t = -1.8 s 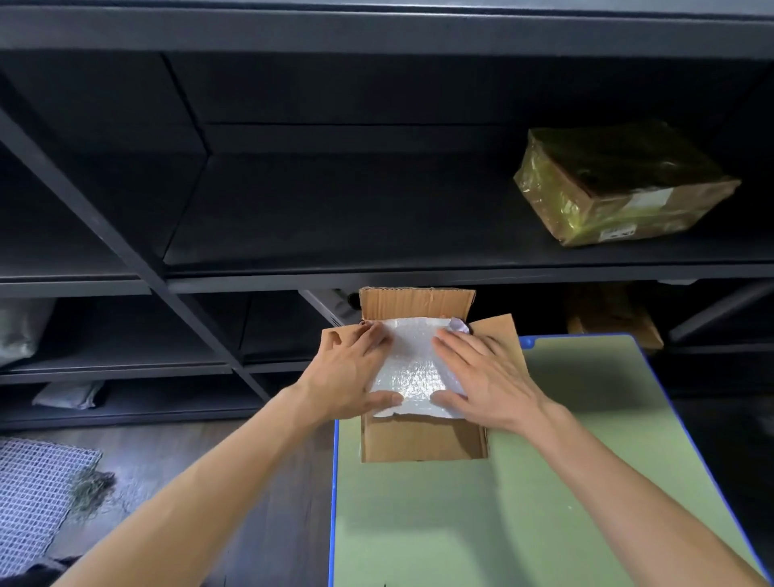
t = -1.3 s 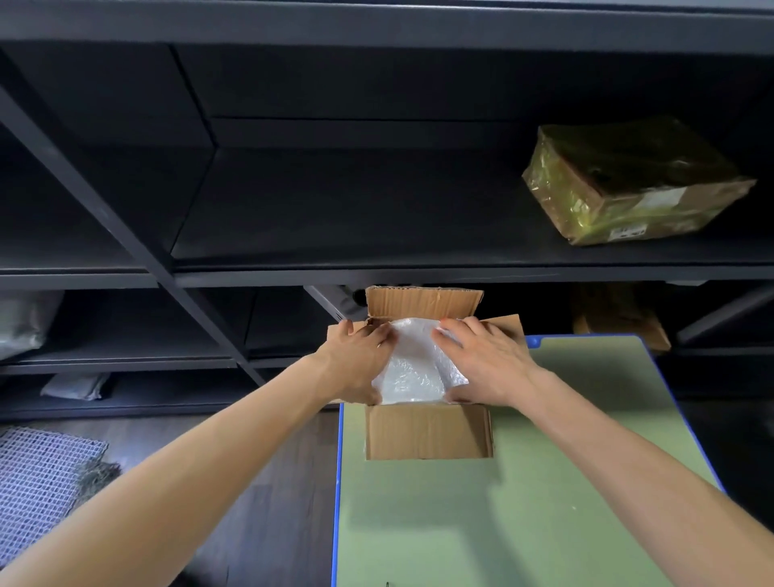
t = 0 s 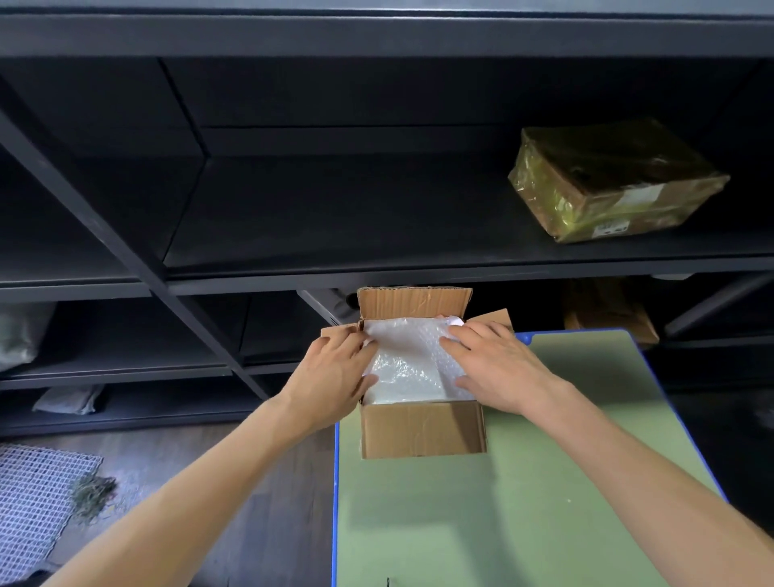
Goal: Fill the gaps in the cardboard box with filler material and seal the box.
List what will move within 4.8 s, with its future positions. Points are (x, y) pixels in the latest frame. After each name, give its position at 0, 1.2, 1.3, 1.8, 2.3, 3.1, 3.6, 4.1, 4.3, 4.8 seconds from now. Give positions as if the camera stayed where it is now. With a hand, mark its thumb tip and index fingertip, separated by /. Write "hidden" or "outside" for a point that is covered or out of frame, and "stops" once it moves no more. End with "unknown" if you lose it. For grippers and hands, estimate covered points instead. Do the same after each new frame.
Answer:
bubble wrap sheet: (409, 361) (414, 338) (405, 337) (418, 368) (386, 383) (391, 393) (394, 386) (412, 380) (414, 377) (419, 376)
small brown cardboard box: (421, 411) (422, 390) (422, 390) (418, 409) (402, 415) (406, 420) (402, 413) (416, 404) stops
left hand: (374, 377)/(374, 343) (450, 383)/(448, 336) (439, 381)/(443, 332) (413, 374)/(404, 341) (333, 397)/(342, 374) (367, 363)/(351, 333) (381, 383)/(368, 375) (407, 386)/(403, 369) (410, 390)/(407, 373) (404, 397)/(395, 382)
right hand: (451, 378)/(440, 337) (458, 371)/(453, 327) (441, 378)/(443, 337) (450, 384)/(437, 365) (403, 396)/(416, 377) (410, 408)/(416, 374) (418, 392)/(420, 387) (427, 393)/(430, 389) (436, 391)/(428, 390) (450, 394)/(439, 395)

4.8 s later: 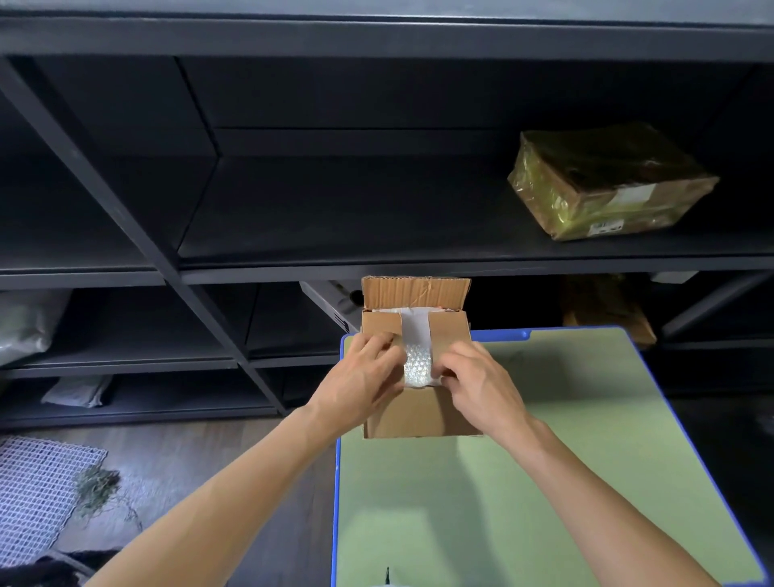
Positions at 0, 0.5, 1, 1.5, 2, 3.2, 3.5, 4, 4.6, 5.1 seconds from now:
small brown cardboard box: (420, 390) (418, 392) (423, 390) (418, 368) (419, 364) (420, 361) (418, 362) (415, 362) (413, 364) (420, 365)
left hand: (405, 379)/(396, 365) (400, 389)/(403, 383) (414, 428)/(408, 400) (407, 365)/(404, 349) (410, 359)/(383, 289) (419, 395)/(413, 311) (425, 396)/(409, 317) (415, 394)/(409, 314) (407, 389)/(397, 332) (412, 384)/(397, 331)
right hand: (448, 378)/(438, 379) (470, 395)/(446, 392) (443, 441)/(441, 390) (453, 369)/(453, 358) (452, 359)/(448, 351) (431, 396)/(444, 333) (417, 400)/(438, 313) (410, 396)/(438, 315) (413, 395)/(440, 319) (431, 379)/(447, 323)

